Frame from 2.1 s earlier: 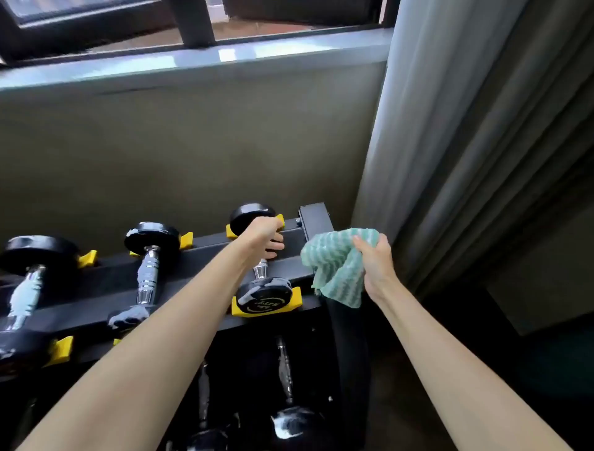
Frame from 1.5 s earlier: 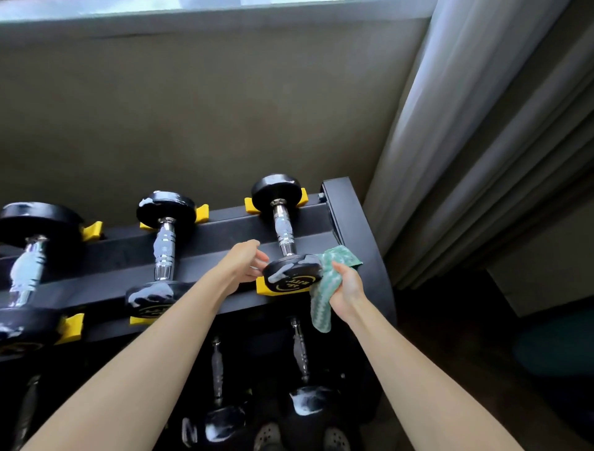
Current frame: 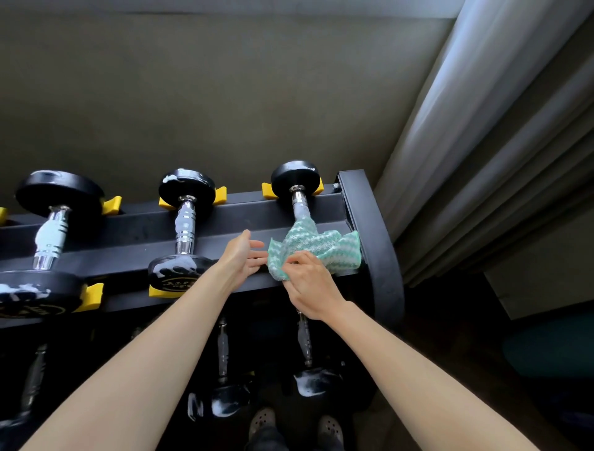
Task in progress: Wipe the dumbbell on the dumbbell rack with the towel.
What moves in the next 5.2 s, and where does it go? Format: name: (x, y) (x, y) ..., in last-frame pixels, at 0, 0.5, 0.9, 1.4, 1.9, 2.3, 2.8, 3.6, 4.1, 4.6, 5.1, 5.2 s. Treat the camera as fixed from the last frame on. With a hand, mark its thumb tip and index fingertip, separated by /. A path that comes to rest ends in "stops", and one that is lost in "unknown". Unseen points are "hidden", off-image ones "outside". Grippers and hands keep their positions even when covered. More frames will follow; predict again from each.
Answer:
green and white striped towel: (314, 248) (343, 250) (367, 237) (397, 235) (381, 239) (343, 249) (327, 242) (334, 192) (303, 193) (308, 205) (312, 224) (314, 226)
left hand: (247, 233)/(265, 247) (299, 203)/(316, 223) (336, 204)/(337, 209) (393, 223)/(410, 220) (319, 234)/(339, 221) (268, 258)/(276, 242) (269, 251)/(274, 242) (307, 199)/(285, 193) (270, 189)/(279, 186) (277, 209)/(279, 216) (278, 226)/(278, 234) (279, 230)/(279, 238)
right hand: (289, 276)/(291, 282) (356, 224)/(347, 229) (395, 228)/(372, 224) (415, 208)/(397, 206) (387, 221)/(381, 217) (339, 251)/(339, 251) (311, 246)/(311, 261) (349, 158)/(341, 163) (331, 203)/(320, 195) (314, 215)/(311, 207) (321, 231)/(314, 223) (324, 234)/(320, 224)

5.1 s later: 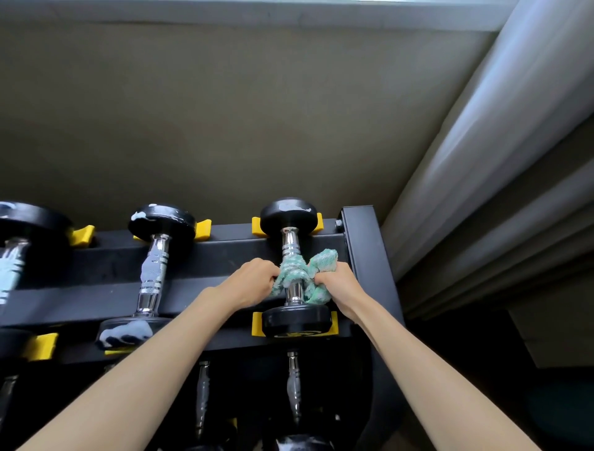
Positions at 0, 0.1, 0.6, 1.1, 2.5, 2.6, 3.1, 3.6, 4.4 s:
green and white striped towel: (304, 276) (306, 278) (314, 246) (316, 235) (298, 218) (295, 218) (303, 235) (311, 275) (309, 293)
left hand: (263, 276)/(262, 286) (264, 281)/(263, 292) (266, 224)/(279, 222) (275, 182)/(285, 178) (262, 216)/(266, 212) (260, 218)/(264, 215) (258, 238)/(280, 225) (265, 275)/(289, 269) (268, 289)/(285, 301)
right hand: (315, 284)/(307, 275) (318, 289)/(314, 277) (344, 247)/(327, 239) (332, 241)/(320, 242) (307, 229)/(302, 214) (314, 225)/(305, 216) (316, 253)/(300, 233) (315, 290)/(300, 275) (334, 297)/(331, 289)

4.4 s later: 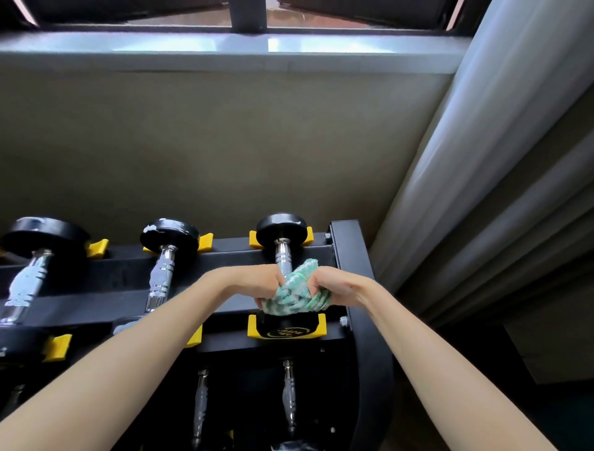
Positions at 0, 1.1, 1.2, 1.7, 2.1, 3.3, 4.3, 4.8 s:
green and white striped towel: (297, 292) (355, 297) (342, 304) (295, 292) (247, 298) (317, 224) (255, 200) (247, 224)
left hand: (261, 290)/(275, 300) (249, 281)/(264, 268) (246, 293)/(254, 280) (238, 316)/(246, 295) (203, 297)/(214, 283) (259, 237)/(254, 226) (214, 251)/(213, 233) (217, 231)/(227, 239)
right hand: (319, 296)/(315, 287) (342, 300)/(352, 294) (328, 307)/(342, 302) (283, 309)/(300, 288) (251, 315)/(256, 292) (309, 228)/(305, 227) (258, 206)/(253, 213) (256, 220)/(242, 216)

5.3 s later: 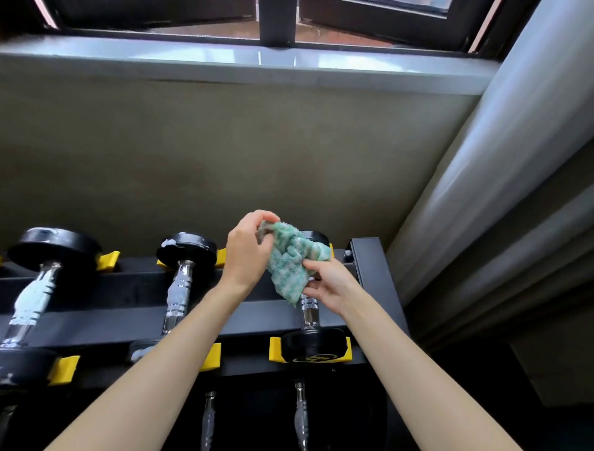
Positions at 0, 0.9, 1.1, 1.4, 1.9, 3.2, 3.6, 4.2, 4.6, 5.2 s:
green and white striped towel: (292, 258) (365, 236) (350, 237) (340, 219) (295, 239) (329, 273) (332, 300) (331, 301) (329, 276) (236, 344)
left hand: (266, 235)/(279, 223) (288, 248)/(302, 242) (263, 258)/(262, 246) (265, 268)/(259, 250) (271, 265)/(264, 246) (291, 268)/(299, 264) (292, 302)/(304, 297) (286, 318)/(302, 328) (284, 300)/(294, 286) (89, 359)/(114, 320)
right hand: (299, 264)/(297, 254) (365, 235)/(368, 227) (348, 237)/(364, 230) (334, 228)/(346, 217) (298, 234)/(296, 214) (330, 270)/(329, 265) (337, 311)/(330, 295) (344, 314)/(338, 313) (345, 277)/(339, 274) (241, 337)/(247, 324)

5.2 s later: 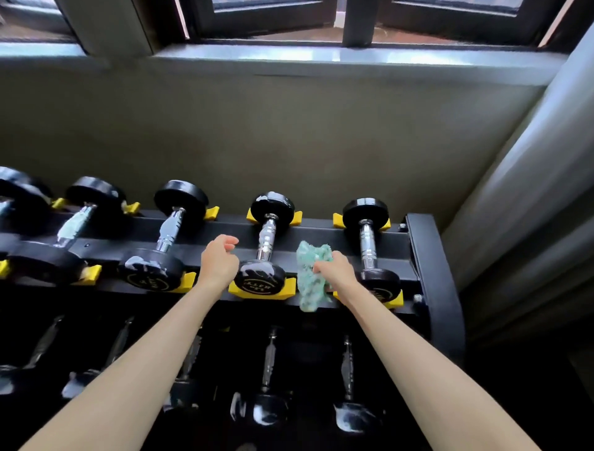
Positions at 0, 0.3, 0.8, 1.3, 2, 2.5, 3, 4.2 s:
green and white striped towel: (312, 273) (296, 290) (272, 281) (251, 273) (230, 299) (255, 257) (258, 253) (294, 259)
left hand: (220, 259)/(232, 241) (225, 284)/(235, 257) (216, 273)/(235, 269) (220, 281)/(237, 272) (192, 270)/(211, 253) (234, 261)/(242, 263) (234, 251)/(249, 246) (242, 231)/(245, 231)
right hand: (317, 267)/(320, 261) (299, 280)/(302, 279) (284, 274)/(272, 274) (253, 262)/(253, 262) (235, 288)/(224, 287) (258, 268)/(267, 236) (267, 265)/(267, 241) (299, 258)/(300, 253)

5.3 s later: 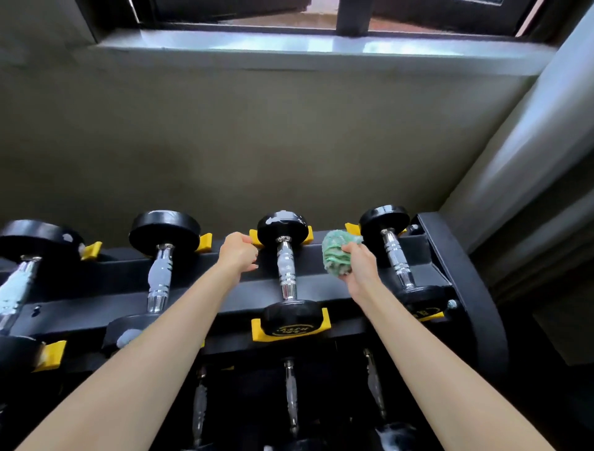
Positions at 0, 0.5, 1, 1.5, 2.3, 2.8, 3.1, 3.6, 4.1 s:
green and white striped towel: (339, 252) (314, 225) (295, 204) (256, 213) (318, 244) (285, 233) (273, 219) (304, 233) (297, 236)
left hand: (250, 251)/(250, 241) (244, 242)/(255, 231) (247, 249)/(253, 230) (225, 254)/(241, 236) (244, 248)/(254, 225) (241, 252)/(243, 227) (243, 244)/(244, 219) (285, 239)/(281, 235) (269, 233)/(274, 234)
right hand: (341, 250)/(340, 241) (318, 229)/(308, 222) (296, 209)/(293, 199) (261, 213)/(254, 214) (321, 241)/(314, 240) (287, 230)/(287, 229) (279, 214)/(264, 211) (314, 232)/(298, 218) (309, 247)/(303, 229)

